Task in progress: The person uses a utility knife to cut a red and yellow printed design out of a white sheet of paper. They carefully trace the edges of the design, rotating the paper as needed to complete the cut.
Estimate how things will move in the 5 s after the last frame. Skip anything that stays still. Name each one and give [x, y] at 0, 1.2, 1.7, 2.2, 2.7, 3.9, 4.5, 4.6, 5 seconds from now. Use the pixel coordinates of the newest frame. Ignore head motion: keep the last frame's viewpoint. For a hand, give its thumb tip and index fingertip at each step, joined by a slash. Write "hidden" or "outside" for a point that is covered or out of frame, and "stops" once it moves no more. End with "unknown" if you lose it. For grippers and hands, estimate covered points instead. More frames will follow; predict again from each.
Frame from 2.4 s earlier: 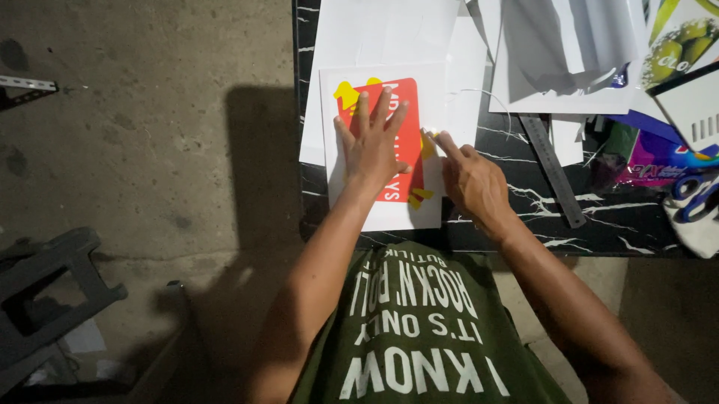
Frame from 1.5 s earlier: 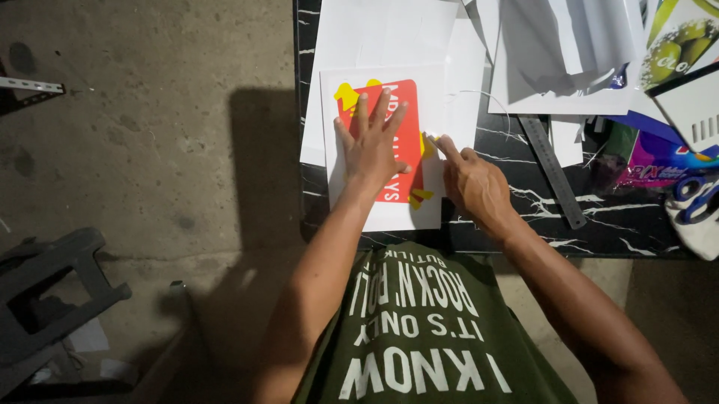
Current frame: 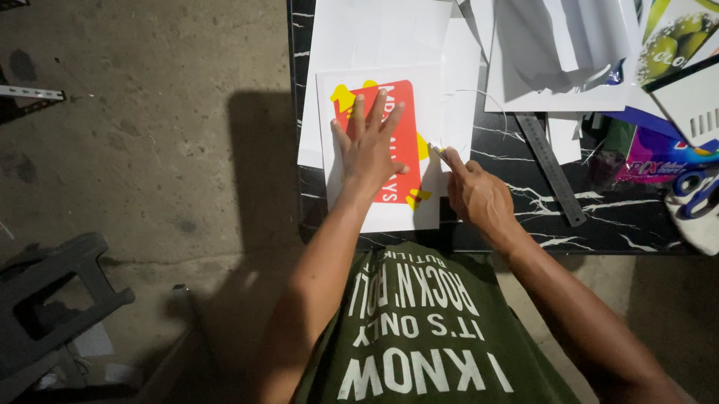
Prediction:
utility knife: [447, 159] [443, 171] [479, 170] [476, 190] [482, 185] [468, 73] [444, 110] [441, 110] [437, 107]
left hand: [403, 174]/[401, 103] [407, 172]/[403, 103] [431, 156]/[408, 114] [407, 189]/[389, 162] [378, 188]/[377, 176] [397, 219]/[393, 219] [415, 186]/[414, 123] [408, 191]/[411, 125] [410, 192]/[412, 126]
right hand: [451, 176]/[449, 150] [442, 185]/[450, 164] [464, 182]/[476, 169] [458, 201]/[467, 196] [464, 197]/[468, 188] [464, 90]/[471, 84] [447, 128]/[441, 98] [447, 127]/[442, 98] [445, 121]/[438, 97]

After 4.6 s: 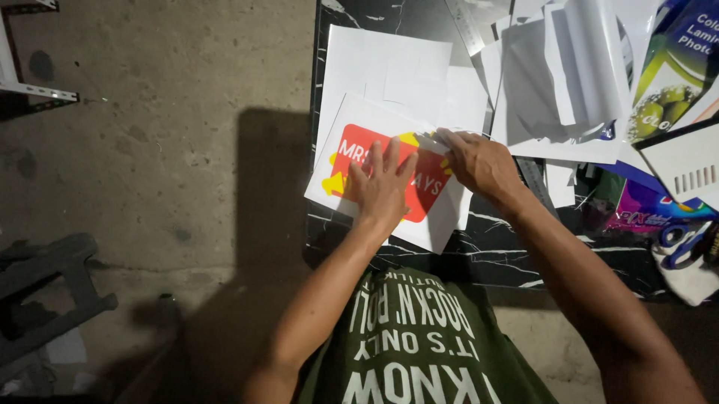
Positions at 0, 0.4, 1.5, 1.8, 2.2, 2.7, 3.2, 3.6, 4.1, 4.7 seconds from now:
utility knife: [443, 140] [439, 137] [439, 137] [439, 135] [439, 136] [439, 140] [437, 145] [433, 149] [431, 150] [428, 154]
left hand: [408, 213]/[413, 152] [409, 214]/[415, 153] [410, 213]/[411, 163] [412, 213]/[411, 163] [411, 212]/[412, 160] [411, 211]/[412, 160] [409, 212]/[413, 156] [401, 208]/[413, 154] [387, 195]/[414, 151] [387, 187]/[415, 150]
right hand: [447, 156]/[443, 130] [446, 151]/[440, 129] [448, 151]/[436, 127] [450, 162]/[438, 127] [448, 154]/[437, 128] [449, 153]/[438, 132] [435, 158]/[435, 136] [437, 164]/[436, 139] [437, 169]/[433, 140] [429, 169]/[432, 146]

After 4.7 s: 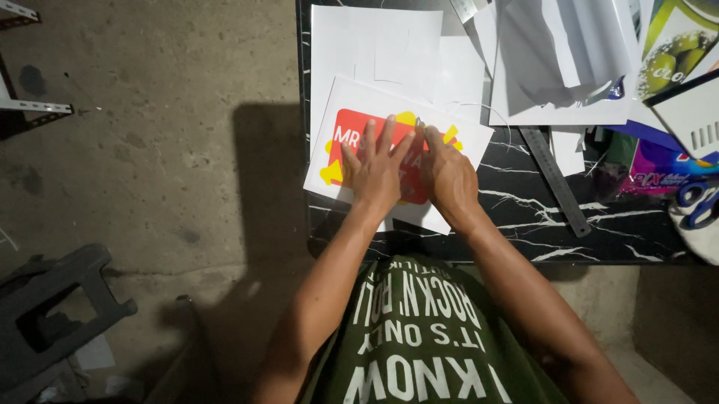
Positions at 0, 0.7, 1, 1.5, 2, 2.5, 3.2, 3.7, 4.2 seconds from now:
white sheet with red and yellow printed design: [397, 156] [396, 156] [396, 156] [389, 151] [373, 140] [372, 134] stops
utility knife: [425, 136] [425, 138] [426, 139] [457, 135] [446, 164] [438, 158] [434, 154] stops
plain white backing sheets: [375, 89] [375, 89] [375, 89] [375, 89] [387, 104] stops
left hand: [385, 173]/[412, 132] [384, 171]/[412, 131] [384, 171]/[412, 132] [399, 184]/[408, 129] stops
right hand: [427, 152]/[429, 127] [428, 155]/[425, 124] [425, 157]/[423, 124] [452, 152]/[461, 131] [447, 182]/[445, 153] [442, 173]/[441, 146] stops

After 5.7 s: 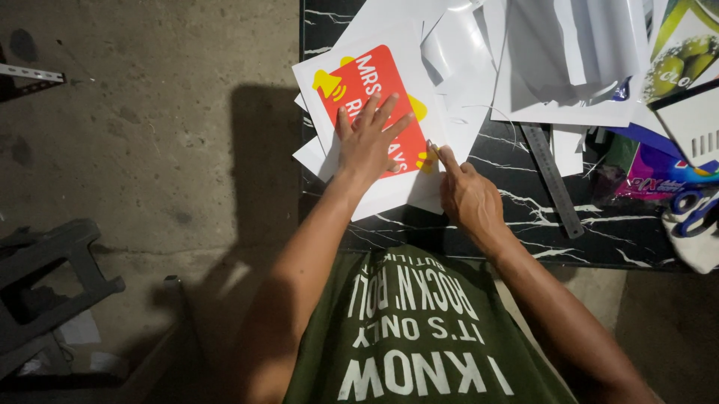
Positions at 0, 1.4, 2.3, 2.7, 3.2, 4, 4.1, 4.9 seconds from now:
utility knife: [439, 156] [475, 178] [439, 168] [439, 168] [439, 167] [435, 166] [434, 165] [440, 166]
left hand: [398, 170]/[413, 116] [374, 166]/[408, 126] [392, 181]/[407, 129] stops
right hand: [447, 178]/[444, 146] [475, 193]/[482, 166] [443, 184]/[437, 161] [443, 181]/[437, 161] [444, 184]/[437, 161] [450, 185]/[433, 157] [448, 184]/[432, 157] [460, 181]/[439, 156]

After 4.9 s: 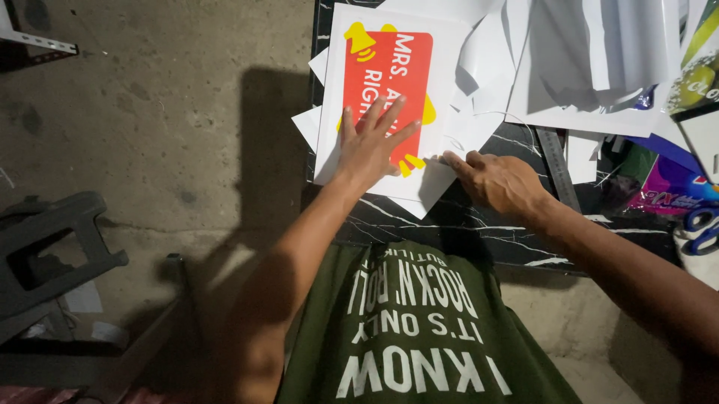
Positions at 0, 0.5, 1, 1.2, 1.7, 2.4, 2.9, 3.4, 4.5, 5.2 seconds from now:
white sheet with red and yellow printed design: [384, 103] [385, 103] [383, 103] [383, 105] [384, 104] [384, 105] [382, 104] [375, 109] [364, 113] [365, 113]
utility knife: [449, 162] [453, 162] [455, 165] [456, 165] [457, 165] [460, 166] [460, 166] [504, 154] [456, 145] [460, 145]
left hand: [398, 176]/[419, 124] [397, 176]/[418, 124] [397, 177]/[417, 125] [397, 176]/[418, 124] [397, 175]/[418, 124] [397, 177]/[418, 124] [395, 176]/[418, 125] [406, 176]/[413, 121] [420, 163]/[420, 111] [412, 175]/[423, 114]
right hand: [468, 178]/[449, 151] [471, 180]/[452, 150] [471, 183]/[454, 156] [468, 181]/[454, 155] [470, 182]/[456, 153] [469, 185]/[457, 157] [469, 185]/[458, 157] [498, 172]/[506, 141] [463, 159]/[462, 132] [461, 165]/[459, 133]

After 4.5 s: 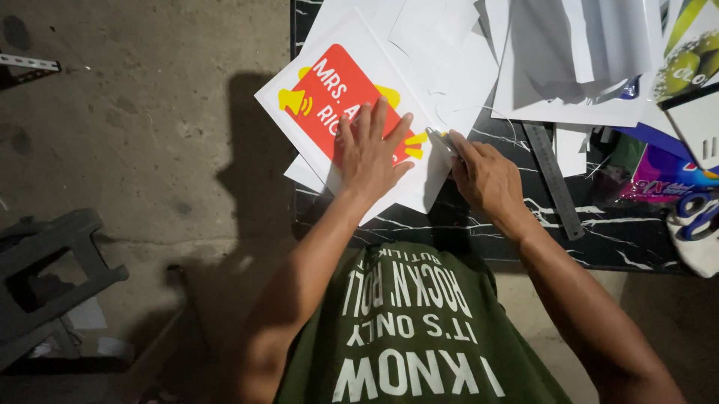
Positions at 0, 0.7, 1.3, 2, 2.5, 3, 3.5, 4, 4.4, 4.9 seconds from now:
left hand: [412, 163]/[408, 112] [405, 176]/[412, 114] [401, 182]/[412, 117] [404, 180]/[411, 115] [409, 178]/[410, 114] [412, 175]/[409, 112] [414, 173]/[408, 108] stops
right hand: [454, 158]/[452, 131] [453, 164]/[448, 132] [457, 164]/[450, 133] [450, 168]/[448, 135] [448, 165]/[448, 137] [444, 171]/[450, 138] [443, 171]/[452, 141] [441, 170]/[452, 145] [440, 172]/[452, 147] [453, 169]/[460, 148]

